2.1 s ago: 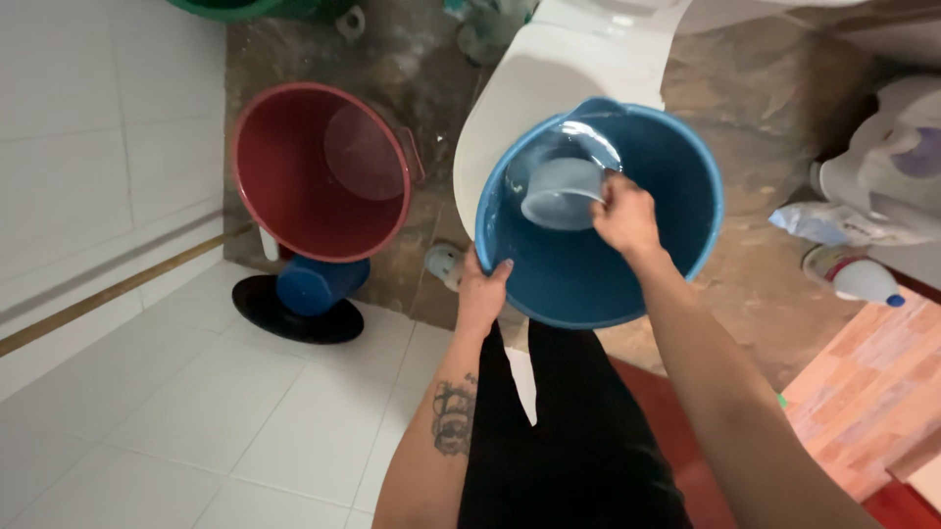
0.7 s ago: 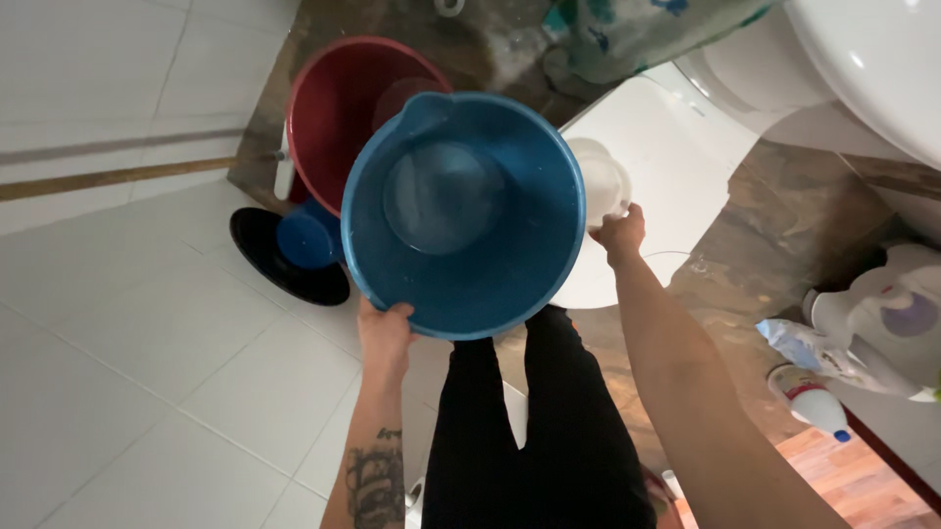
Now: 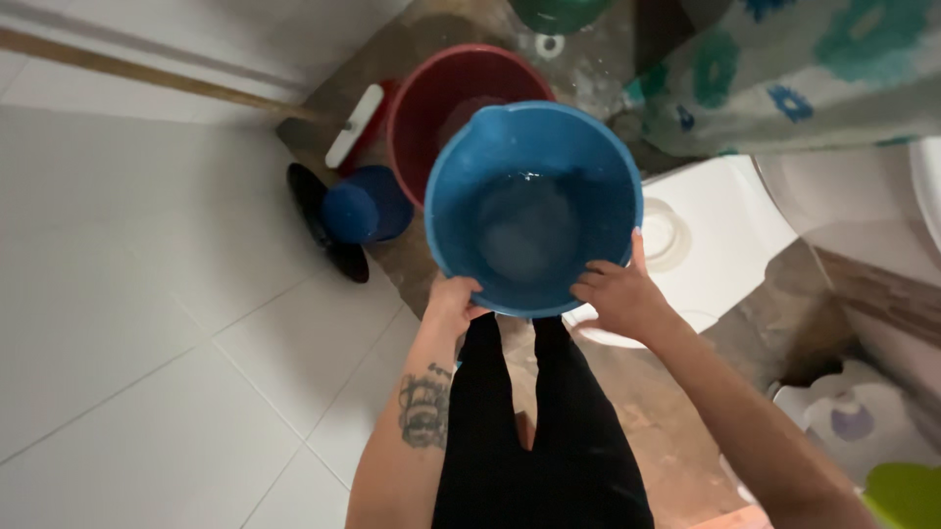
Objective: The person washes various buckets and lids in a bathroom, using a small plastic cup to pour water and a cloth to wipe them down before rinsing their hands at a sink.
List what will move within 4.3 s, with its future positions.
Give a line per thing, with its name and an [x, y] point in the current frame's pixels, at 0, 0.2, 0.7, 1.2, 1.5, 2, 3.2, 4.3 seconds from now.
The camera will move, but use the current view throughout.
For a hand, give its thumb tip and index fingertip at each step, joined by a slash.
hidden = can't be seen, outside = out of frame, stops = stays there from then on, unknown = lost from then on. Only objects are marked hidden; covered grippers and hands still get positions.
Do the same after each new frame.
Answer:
large blue bucket with spout: [534, 209] [520, 196] [507, 181] [501, 134] [468, 142] [489, 196] [534, 139] [831, 408]
left hand: [477, 284]/[467, 261] [465, 263]/[465, 251] [433, 188]/[420, 184] [444, 188]/[422, 178] [439, 202]/[420, 196] [466, 260]/[456, 257] [456, 183]/[472, 205] [715, 400]/[727, 353]
right hand: [576, 329]/[581, 290] [559, 291]/[575, 274] [501, 191]/[542, 180] [471, 132]/[509, 102] [441, 146]/[474, 110] [434, 231]/[451, 188] [520, 222]/[576, 193] [728, 461]/[742, 454]

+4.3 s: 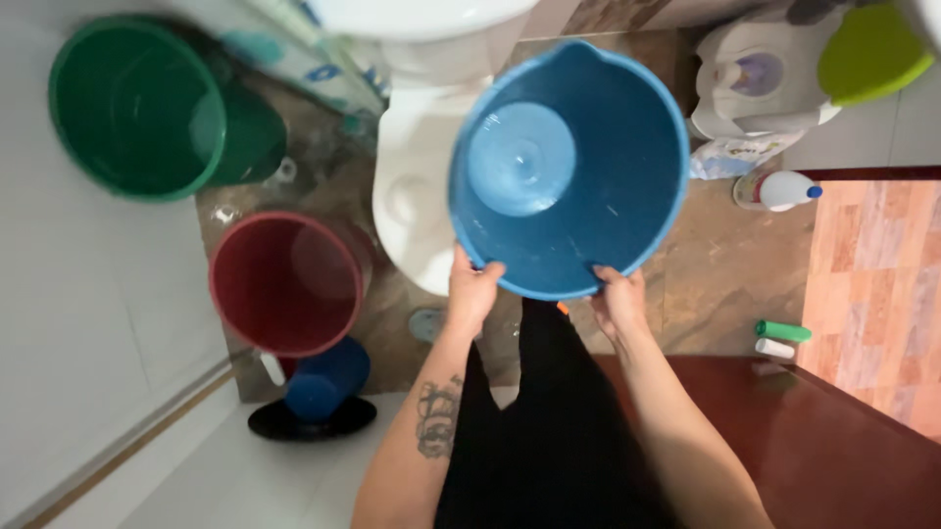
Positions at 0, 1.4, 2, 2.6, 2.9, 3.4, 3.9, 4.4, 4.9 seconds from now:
large blue bucket with spout: [568, 170] [604, 117] [603, 106] stops
left hand: [498, 262]/[475, 227] [553, 160]/[536, 136] [515, 201]/[500, 190] [359, 311]/[350, 307] [321, 334]/[308, 332] [280, 323]/[248, 339] [343, 278]/[343, 279] [324, 293]/[334, 280] [256, 293]/[263, 281]
right hand: [596, 266]/[607, 247] [583, 156]/[583, 155] [520, 151]/[518, 146] [371, 259]/[369, 255] [364, 276]/[362, 272] [352, 263]/[343, 258] [356, 229]/[354, 220] [327, 281]/[332, 285] [293, 259]/[292, 257]

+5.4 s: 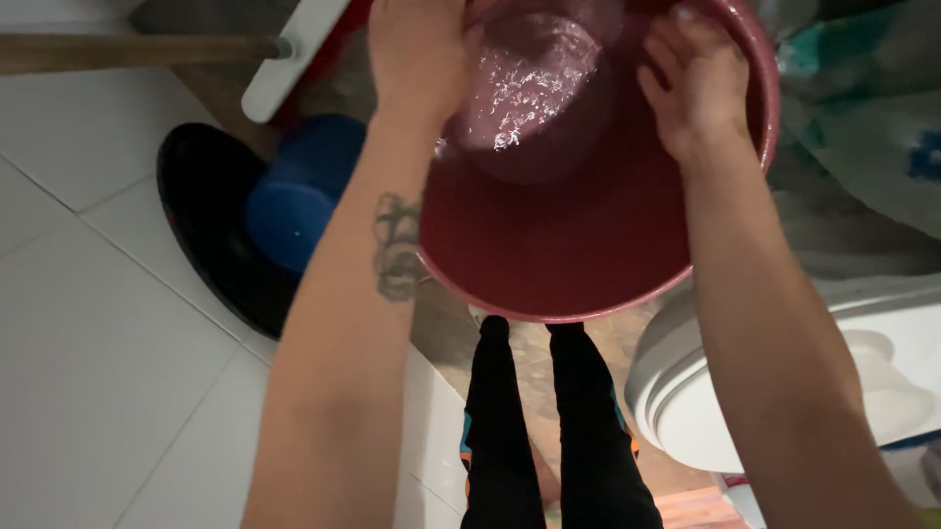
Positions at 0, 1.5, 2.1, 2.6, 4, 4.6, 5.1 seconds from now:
large red bucket: [588, 125] [574, 66] [524, 71] [517, 92] [572, 118] [559, 146] [561, 169]
left hand: [477, 31]/outside [611, 232]/[605, 196] [583, 242]/[583, 209] [578, 270]/[582, 249] [468, 251]/[456, 244] [464, 279]/[456, 268] [508, 338]/[486, 272]
right hand: [687, 23]/[682, 9] [661, 214]/[655, 158] [633, 220]/[608, 169] [639, 249]/[611, 192] [508, 291]/[503, 281] [496, 304]/[502, 301] [562, 363]/[593, 280]

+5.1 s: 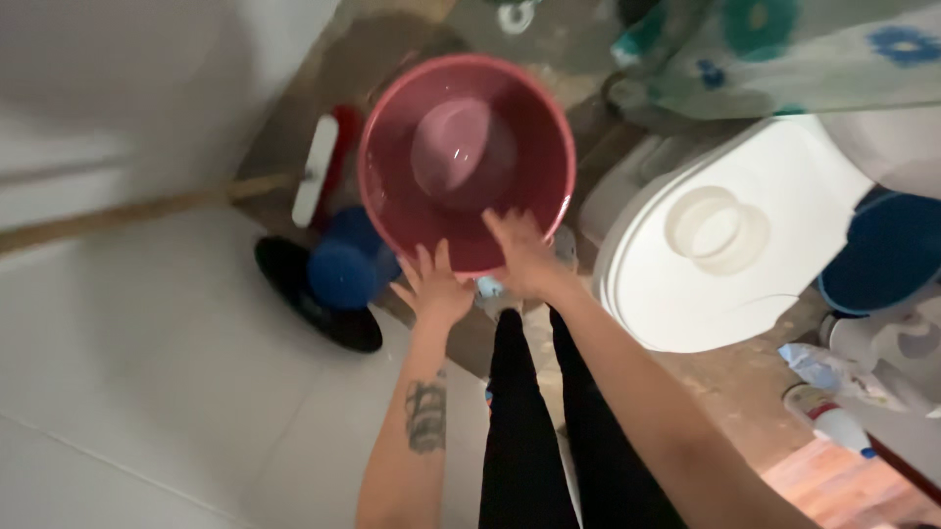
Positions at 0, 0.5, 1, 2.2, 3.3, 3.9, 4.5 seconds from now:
left hand: [469, 278]/[442, 242] [565, 283]/[534, 229] outside outside outside outside outside
right hand: [496, 271]/[489, 214] [581, 290]/[599, 239] outside outside outside outside outside

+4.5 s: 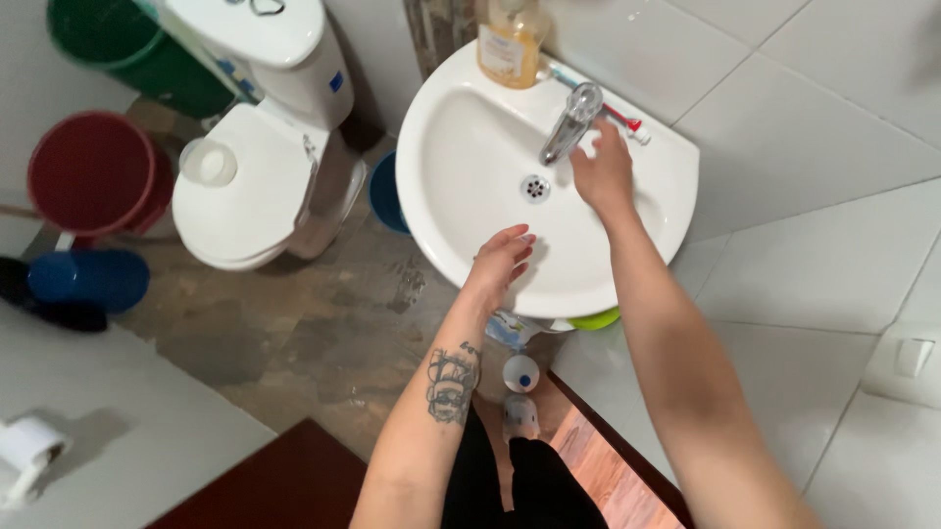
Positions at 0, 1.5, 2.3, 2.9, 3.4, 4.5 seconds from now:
left hand: [525, 240]/[528, 229] [536, 185]/[557, 190] [567, 122]/[558, 124] [595, 120]/[596, 121] [595, 122]/[596, 128] [493, 286]/[492, 255]
right hand: [574, 151]/[597, 122] [540, 207]/[547, 192] [551, 179]/[544, 178] [553, 180]/[548, 182] [566, 211]/[586, 205] [509, 261]/[519, 248]

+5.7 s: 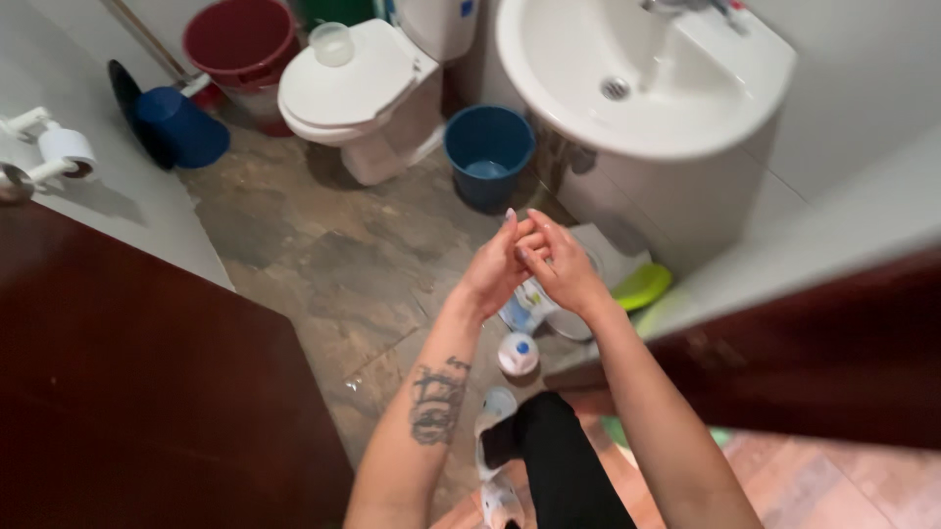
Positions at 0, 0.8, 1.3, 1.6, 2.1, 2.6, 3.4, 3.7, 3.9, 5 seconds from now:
grey cloth with dark trim: hidden hidden outside outside outside outside outside outside outside [714, 488]
left hand: [513, 218]/[550, 225] outside outside outside outside outside outside outside outside [682, 443]/[684, 437]
right hand: [526, 258]/[534, 217] outside outside outside outside outside outside outside outside [745, 468]/[729, 445]

